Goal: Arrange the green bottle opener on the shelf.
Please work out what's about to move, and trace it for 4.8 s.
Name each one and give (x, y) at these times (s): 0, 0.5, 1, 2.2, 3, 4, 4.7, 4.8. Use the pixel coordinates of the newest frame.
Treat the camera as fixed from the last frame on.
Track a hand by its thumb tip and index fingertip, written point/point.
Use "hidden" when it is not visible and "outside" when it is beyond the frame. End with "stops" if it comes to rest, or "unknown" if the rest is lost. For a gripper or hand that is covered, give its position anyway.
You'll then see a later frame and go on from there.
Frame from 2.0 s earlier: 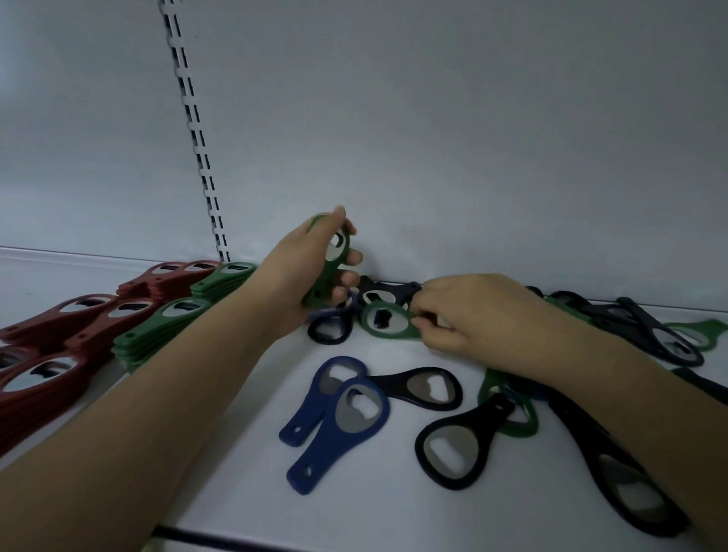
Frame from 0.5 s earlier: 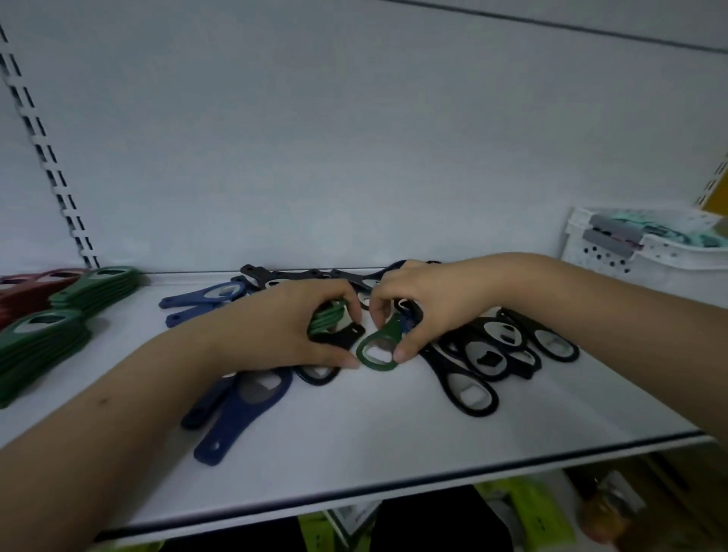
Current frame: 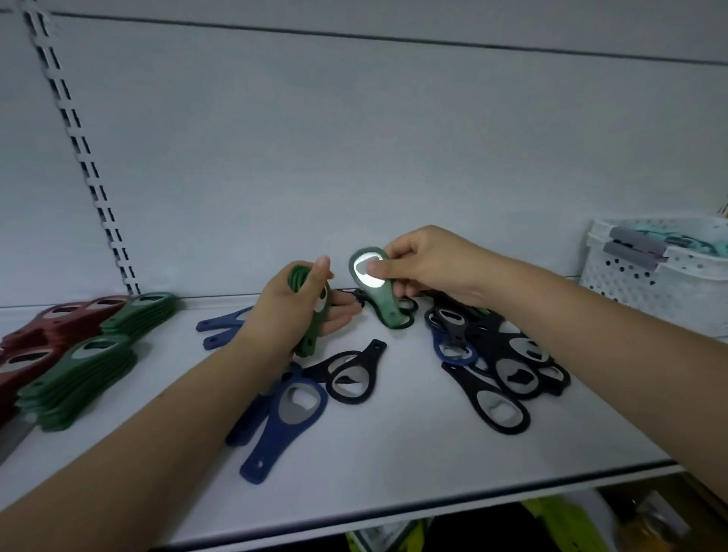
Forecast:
stack of green bottle openers: (309, 307) (334, 300) (379, 284) (402, 310) (399, 301) (394, 306) (393, 291) (383, 289)
green bottle opener: (375, 282) (361, 288) hidden hidden hidden hidden hidden hidden
green bottle opener: (536, 295) (536, 295) hidden (548, 299) (407, 297) hidden hidden hidden
green bottle opener: hidden hidden hidden hidden hidden hidden (476, 232) (451, 234)
red bottle opener: hidden hidden hidden (483, 293) (483, 293) (483, 293) (463, 234) (439, 239)
left hand: (325, 253)/(335, 278) (376, 292)/(377, 267) (403, 258)/(395, 257) (423, 251)/(420, 275) (425, 274)/(417, 264) (413, 277)/(416, 268) (419, 255)/(409, 261) (407, 242)/(401, 260)
right hand: (366, 267)/(375, 280) (470, 245)/(472, 255) (445, 292)/(451, 282) (549, 306)/(541, 297) (471, 246)/(463, 266) (489, 296)/(513, 291) (481, 237)/(479, 242) (460, 242)/(452, 243)

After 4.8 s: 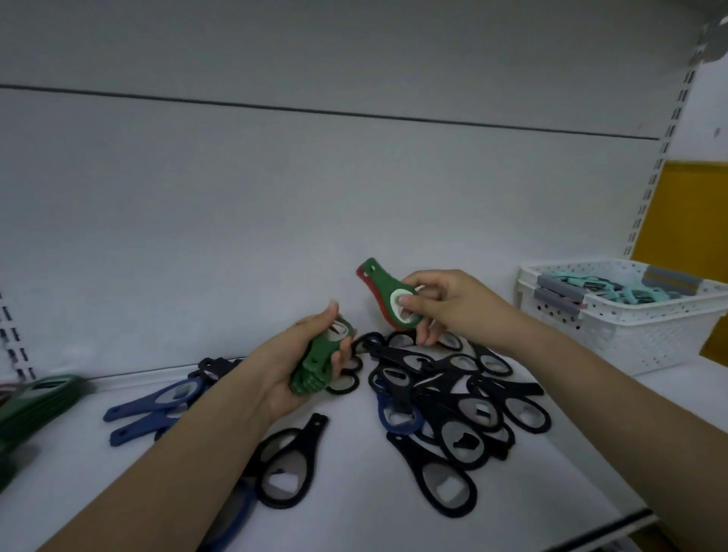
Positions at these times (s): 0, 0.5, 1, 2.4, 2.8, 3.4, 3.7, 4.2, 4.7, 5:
stack of green bottle openers: (320, 359) (288, 315) (315, 344) outside outside outside outside stops
green bottle opener: (390, 293) (351, 288) (348, 346) hidden hidden hidden hidden hidden hidden hidden
red bottle opener: (379, 298) (364, 305) (353, 376) (77, 535) (75, 535) outside (48, 480) outside outside outside
left hand: (345, 305)/(341, 322) (336, 315)/(317, 292) (359, 371)/(351, 323) outside outside outside outside outside outside outside
right hand: (399, 301)/(392, 301) (354, 280)/(372, 294) (326, 352)/(354, 361) (15, 502)/(69, 513) (19, 495)/(75, 506) (11, 520)/(31, 524) (29, 444)/(51, 451) outside outside/(9, 455) outside/(13, 458)

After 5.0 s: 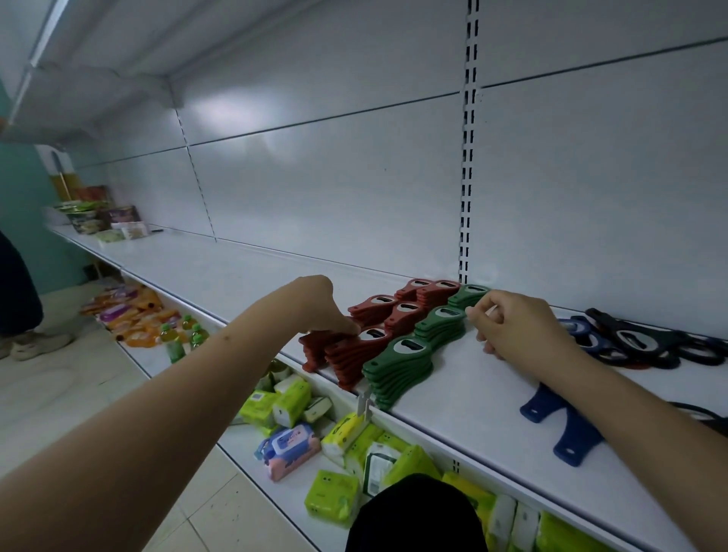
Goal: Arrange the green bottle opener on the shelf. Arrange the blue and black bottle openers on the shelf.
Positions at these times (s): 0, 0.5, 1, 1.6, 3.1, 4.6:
red bottle opener: (635, 365) (635, 365) (635, 365) (630, 346) (407, 301) (377, 302)
stack of blue bottle openers: (582, 333) (582, 333) (582, 333) (582, 333) (582, 333) (558, 329)
left hand: (358, 327)/(319, 318) (388, 277)/(370, 267) (667, 405)/(600, 343) (637, 364)/(624, 308) (418, 307)/(385, 297) (556, 337)/(560, 317)
right hand: (467, 305)/(475, 320) (477, 288)/(482, 305) (663, 261)/(654, 254) outside (528, 304)/(521, 315) (600, 318)/(581, 314)

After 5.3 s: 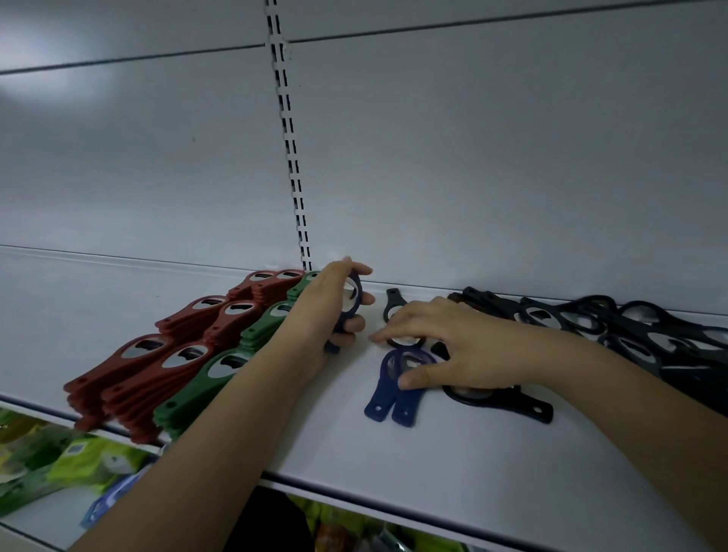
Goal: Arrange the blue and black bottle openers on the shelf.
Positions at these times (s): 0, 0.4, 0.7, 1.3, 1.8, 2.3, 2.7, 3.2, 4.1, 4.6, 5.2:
stack of blue bottle openers: (345, 307) (351, 314) (362, 319) (368, 338) (456, 349) (586, 329) (557, 330) (559, 297) (484, 264) (376, 294) (368, 303)
blue bottle opener: (411, 385) (409, 401) (417, 334) (414, 312) hidden hidden hidden hidden hidden hidden hidden
blue bottle opener: (384, 387) (400, 408) (429, 344) (423, 314) hidden hidden hidden hidden hidden hidden hidden
blue bottle opener: (636, 386) (636, 386) (636, 386) (636, 386) (636, 386) (640, 390) (626, 338) (581, 283) hidden hidden hidden
left hand: (347, 265)/(369, 274) (347, 259)/(379, 286) (365, 254)/(399, 305) (398, 289)/(417, 321) (476, 288)/(454, 313) (600, 299)/(606, 278) (566, 278)/(578, 286) (546, 272)/(555, 251) (487, 260)/(482, 234) (386, 296)/(378, 269) (367, 308)/(351, 287)
right hand: (392, 380)/(371, 344) (389, 404)/(403, 373) (399, 341)/(413, 321) (430, 298)/(437, 294) (537, 226)/(528, 240) (676, 427)/(625, 379) (662, 345)/(647, 340) (616, 268)/(603, 266) (504, 259)/(487, 270) (426, 352)/(403, 332) (445, 346)/(435, 337)

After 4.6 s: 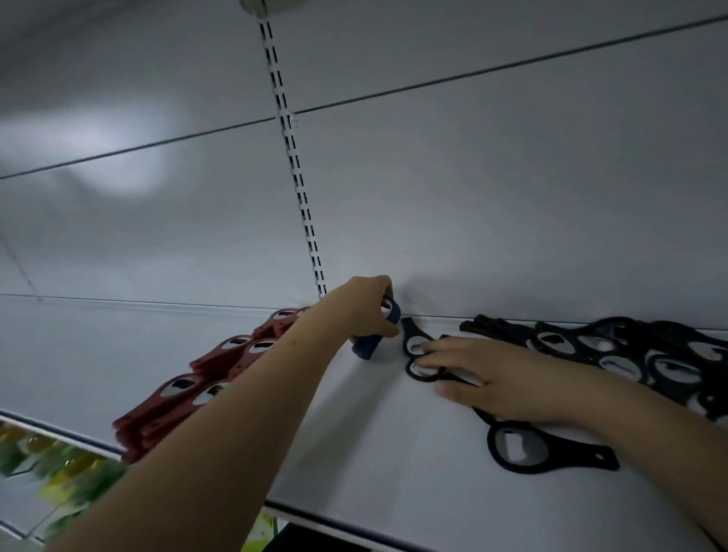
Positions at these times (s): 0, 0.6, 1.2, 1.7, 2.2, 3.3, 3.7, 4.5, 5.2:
stack of black bottle openers: (421, 351) (421, 351) (421, 351) (459, 345) (435, 314) (432, 330) (437, 328) (443, 341) (435, 350)
black bottle opener: hidden hidden (488, 324) (505, 329) (526, 293) (470, 311) (444, 326) hidden hidden
black bottle opener: (501, 408) (501, 408) (501, 408) (501, 408) (501, 408) (501, 408) (501, 408) (525, 337) hidden
left hand: (397, 328)/(389, 301) (380, 340)/(365, 321) (385, 316)/(368, 294) (454, 365)/(473, 344) (426, 307)/(428, 306) (437, 313)/(450, 289) (435, 289)/(443, 275) (458, 305)/(459, 290) (453, 315)/(453, 295)
right hand: (433, 383)/(412, 364) (452, 377)/(444, 367) (454, 376)/(446, 370) (507, 349)/(505, 319) (528, 294)/(543, 312) (475, 316)/(468, 316) (450, 323)/(455, 344) (509, 299)/(515, 299) (509, 471)/(492, 415)

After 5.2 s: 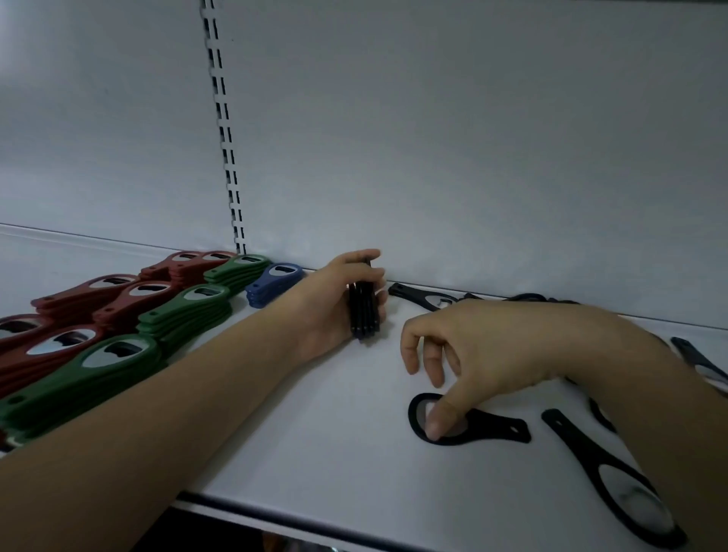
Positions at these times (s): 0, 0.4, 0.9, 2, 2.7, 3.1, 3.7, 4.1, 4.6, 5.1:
stack of black bottle openers: (363, 305) (382, 307) (363, 314) (376, 319) (385, 301) (292, 319) (241, 345) (309, 319) (311, 309) (315, 283)
black bottle opener: (462, 421) (433, 328) (388, 290) hidden hidden hidden hidden hidden hidden hidden
black bottle opener: (424, 297) (433, 299) (443, 301) (401, 303) hidden hidden hidden hidden hidden hidden
black bottle opener: hidden hidden hidden hidden (428, 298) (415, 296) stops
left hand: (386, 274)/(387, 254) (403, 276)/(413, 261) (388, 290)/(400, 256) (402, 274)/(431, 286) (420, 303)/(418, 259) (342, 328)/(340, 300) (274, 347)/(283, 320) (337, 329)/(324, 285) (309, 323)/(297, 308) (314, 297)/(294, 283)
right hand: (424, 436)/(412, 379) (418, 298)/(424, 307) (431, 315)/(437, 298) (410, 282)/(407, 274) (420, 295)/(413, 304) (419, 300)/(420, 314) (416, 310)/(410, 306) (412, 317)/(407, 296) stops

